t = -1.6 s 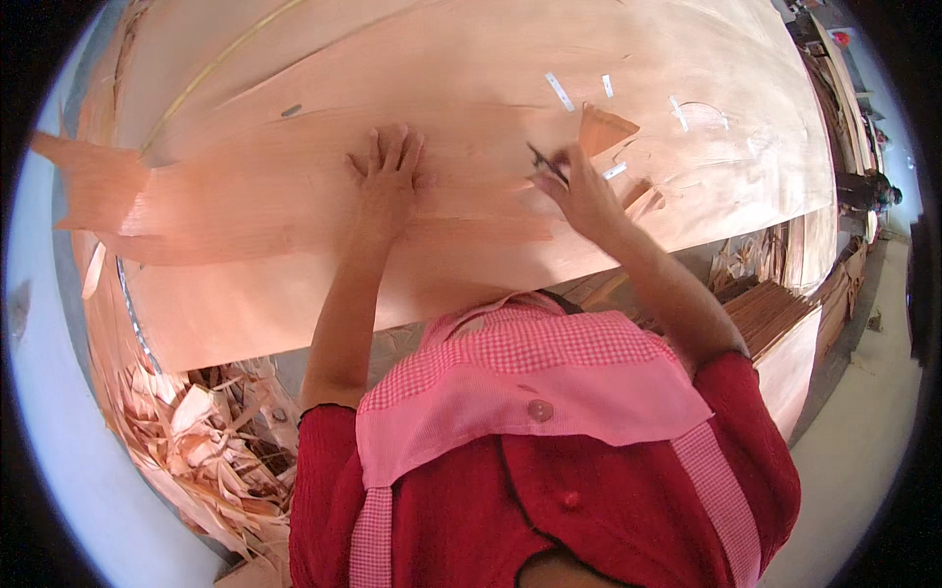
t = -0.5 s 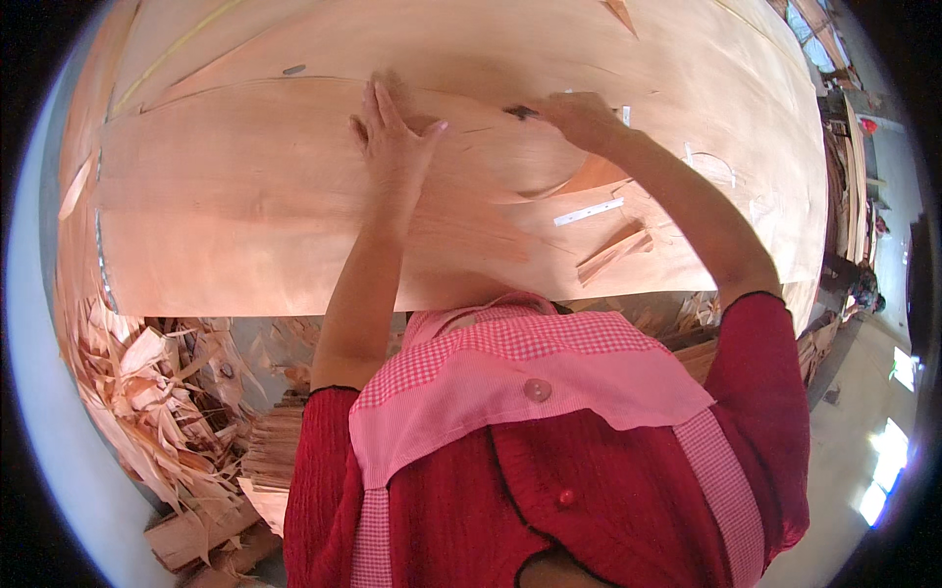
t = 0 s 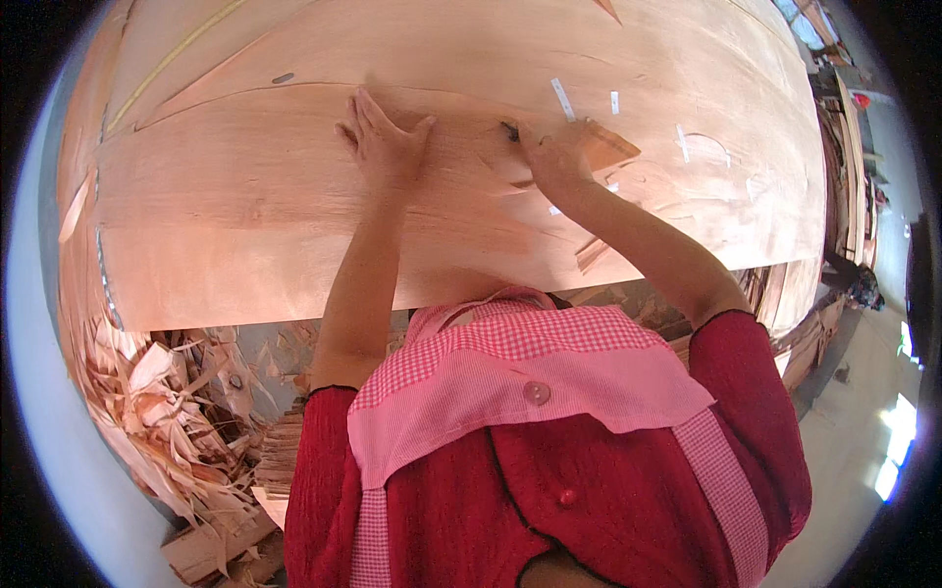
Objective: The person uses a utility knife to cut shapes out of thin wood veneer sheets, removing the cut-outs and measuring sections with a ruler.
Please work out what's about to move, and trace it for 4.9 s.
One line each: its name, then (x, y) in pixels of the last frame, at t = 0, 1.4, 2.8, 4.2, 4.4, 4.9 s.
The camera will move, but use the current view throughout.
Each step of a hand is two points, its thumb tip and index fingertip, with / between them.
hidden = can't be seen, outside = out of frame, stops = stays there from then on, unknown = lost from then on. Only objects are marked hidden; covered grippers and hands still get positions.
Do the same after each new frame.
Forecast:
black utility knife: (514, 134) (572, 185) (531, 143) (441, 157) (441, 166) (445, 168)
long reddish veneer sheet: (339, 169) (368, 244) stops
white tape strip: (589, 196) (589, 196) (489, 123) (414, 119) stops
left hand: (430, 119)/(364, 87) (442, 139)/(444, 115) (457, 135)/(466, 112) (398, 126)/(418, 108) (395, 120)/(407, 94) (396, 111)/(389, 106)
right hand: (517, 132)/(507, 107) (587, 198)/(586, 192) (502, 143)/(508, 146) (420, 141)/(416, 149) (418, 148)/(415, 158) (421, 147)/(418, 158)

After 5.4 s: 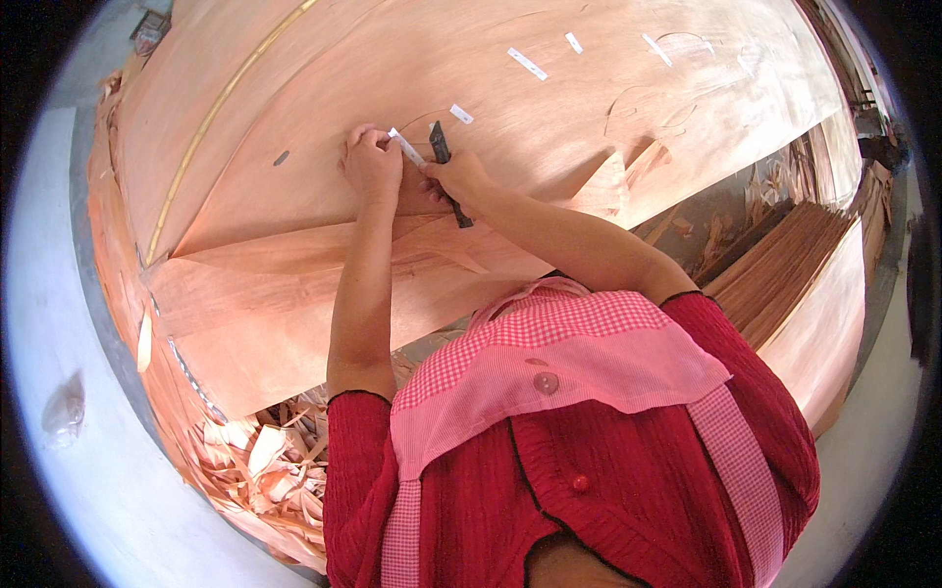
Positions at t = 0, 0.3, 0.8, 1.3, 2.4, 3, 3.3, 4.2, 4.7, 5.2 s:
black utility knife: (449, 173) (448, 173) (446, 174) (448, 174) (517, 75) (550, 144) (439, 137) (434, 135) (435, 133) (532, 145)
white tape strip: (406, 147) (406, 144) (408, 151) (406, 145) (391, 139) (391, 139) (424, 166) (405, 163) (421, 168) (416, 163)
left hand: (392, 141)/(386, 141) (389, 138)/(382, 137) (388, 157)/(397, 132) (390, 163)/(396, 137) (425, 166)/(402, 133) (366, 202)/(340, 188) (431, 171)/(414, 160) (394, 166)/(397, 167) (413, 175)/(405, 152) (415, 241)/(415, 207)
right hand: (422, 166)/(425, 177) (422, 165)/(424, 177) (422, 165)/(425, 182) (422, 166)/(427, 179) (519, 96)/(530, 91) (543, 145)/(542, 124) (447, 152)/(456, 146) (437, 155)/(454, 145) (437, 153)/(453, 146) (515, 170)/(513, 159)

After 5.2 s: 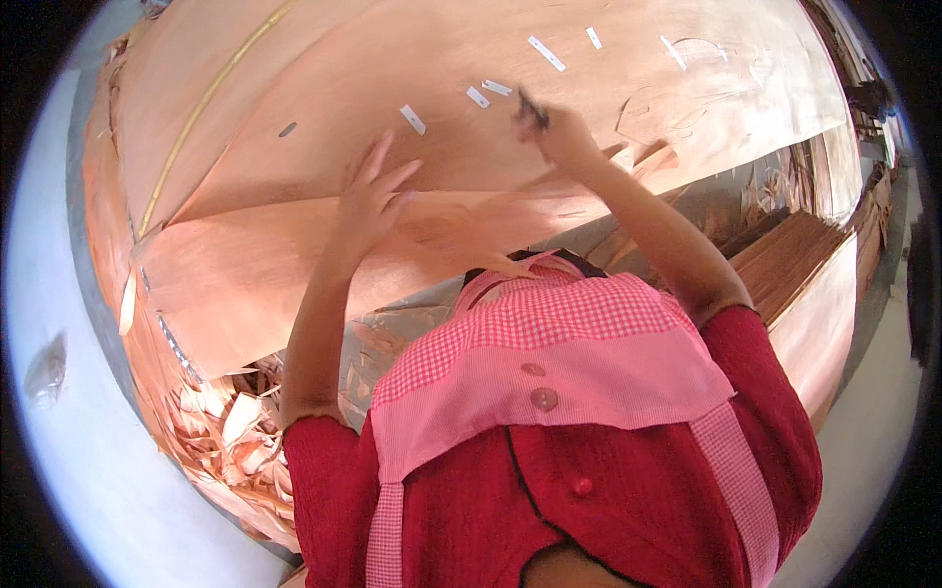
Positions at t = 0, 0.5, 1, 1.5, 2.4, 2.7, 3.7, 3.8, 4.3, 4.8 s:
black utility knife: (531, 109) (530, 150) (526, 90) (375, 81) (289, 124) (313, 105) (322, 183) (334, 184) (385, 166) (222, 224)
long reddish veneer sheet: (405, 235) (341, 216) (294, 197) (298, 169) (316, 177) (316, 177) (271, 205) (257, 215) (247, 284) (222, 253)
left hand: (404, 193)/(407, 160) (231, 203)/(223, 167) (231, 185)/(227, 172) (277, 154)/(269, 138) (296, 134)/(235, 149) (299, 139)/(241, 152) (191, 204)/(183, 185) (186, 218)/(182, 203) (179, 340)/(177, 328) (170, 262)/(165, 247)
right hand: (512, 131)/(511, 121) (513, 162)/(515, 151) (510, 95)/(513, 84) (375, 94)/(369, 80) (302, 110)/(283, 115) (333, 104)/(307, 104) (337, 164)/(322, 160) (347, 165)/(327, 162) (371, 164)/(381, 154) (225, 234)/(230, 222)

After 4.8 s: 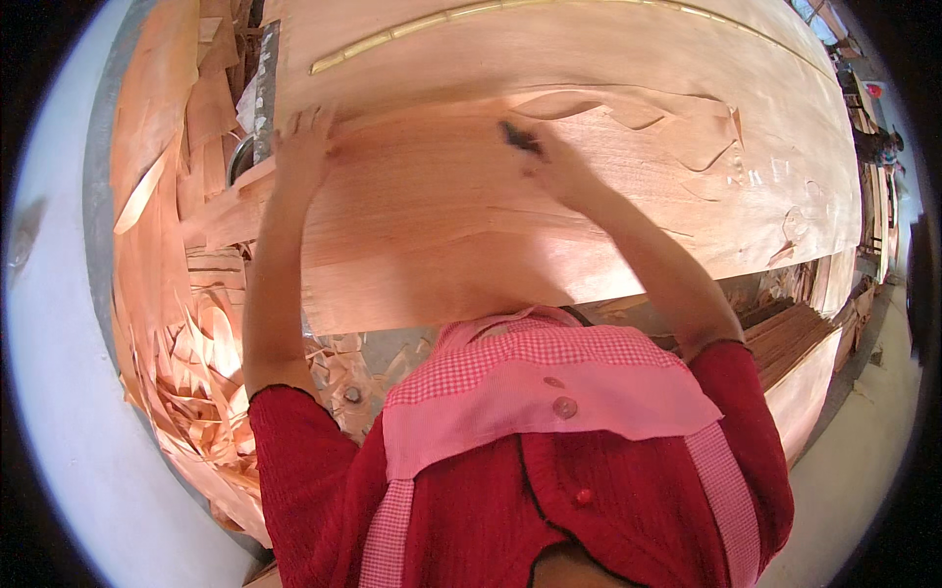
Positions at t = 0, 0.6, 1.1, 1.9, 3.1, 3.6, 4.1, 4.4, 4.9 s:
black utility knife: (521, 138) (418, 132) (442, 109) (532, 84) (617, 207) (408, 206) (406, 193) (369, 179) (444, 196)
long reddish veneer sheet: (456, 169) (450, 174) (454, 169) (478, 170) (475, 285) (390, 256) (378, 260) stops
left hand: (335, 143)/(340, 116) (387, 137)/(382, 117) (435, 128)/(361, 115) (447, 140)/(445, 126) (281, 246)/(279, 234) (331, 202)/(320, 185) (361, 198)/(324, 184) (372, 197)/(299, 194) (373, 197)/(309, 191)
right hand: (529, 152)/(529, 142) (434, 137)/(422, 126) (466, 107)/(448, 106) (539, 93)/(553, 88) (603, 212)/(609, 196) (413, 223)/(410, 216) (438, 184)/(417, 175) (395, 175)/(372, 171) (446, 190)/(446, 174)

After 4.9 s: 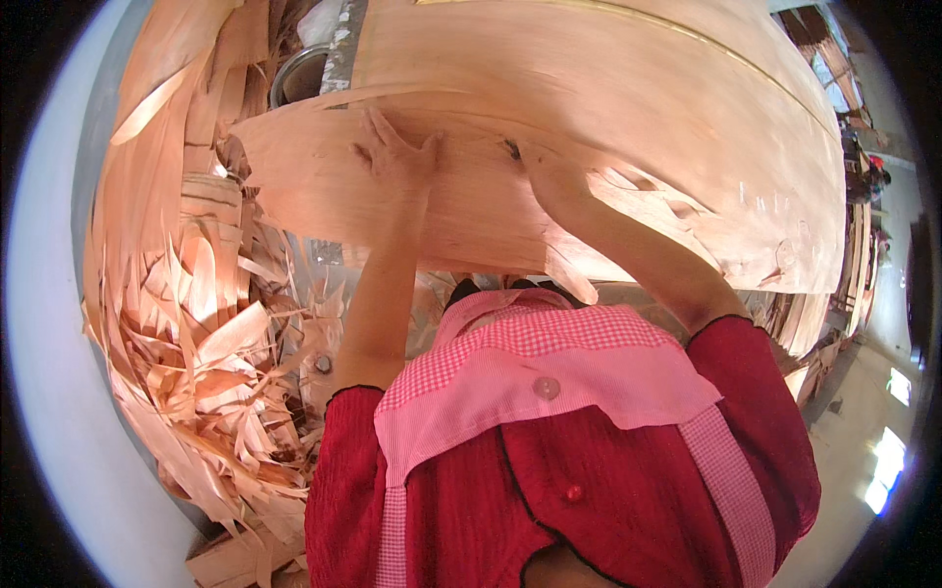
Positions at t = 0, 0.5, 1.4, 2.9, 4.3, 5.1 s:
black utility knife: (514, 150) (526, 154) (465, 103) (526, 187) (433, 162) (433, 162)
long reddish veneer sheet: (456, 188) (456, 197) (425, 247) hidden hidden hidden
small bunch of white tape: hidden hidden hidden hidden (338, 156) (455, 89)
left hand: (441, 134)/(377, 108) (451, 152)/(449, 132) (278, 219)/(275, 212) (238, 148)/(250, 141) (382, 95)/(368, 150) (473, 73)/(474, 80)
right hand: (519, 143)/(519, 130) (508, 166)/(509, 159) (455, 128)/(453, 88) (510, 183)/(517, 193) (326, 167)/(335, 163) (425, 111)/(434, 108)

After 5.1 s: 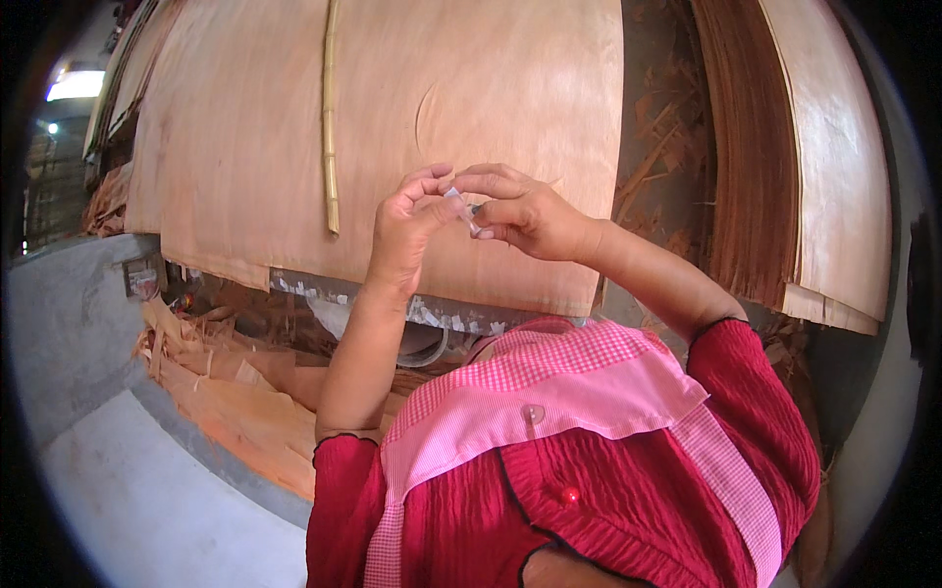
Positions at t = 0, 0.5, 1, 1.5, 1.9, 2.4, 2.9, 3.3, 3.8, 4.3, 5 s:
small bunch of white tape: (462, 209) (560, 123) (539, 100) (582, 91) (563, 147) (532, 232) (461, 71) (452, 71) (449, 69) (491, 96) (424, 88)
leaf-shaped veneer patch: (431, 118) (431, 118) (438, 127) (447, 109) (514, 107) (591, 111) (433, 130) (430, 124) (430, 121) (432, 111) (432, 111)
left hand: (448, 193)/(452, 191) (440, 144)/(424, 128) (420, 142)/(416, 143) (425, 135)/(408, 130) (593, 103)/(568, 81) (579, 103)/(569, 96) (427, 123)/(420, 117) (409, 168)/(408, 155) (423, 169)/(424, 152) (430, 152)/(434, 129) (427, 147)/(433, 124)
right hand: (482, 236)/(481, 228) (562, 132)/(557, 139) (534, 108)/(542, 108) (587, 84)/(577, 98) (520, 111)/(524, 94) (540, 227)/(537, 221) (450, 94)/(460, 78) (444, 91)/(451, 73) (445, 79)/(455, 67) (494, 99)/(488, 104) (441, 94)/(437, 98)

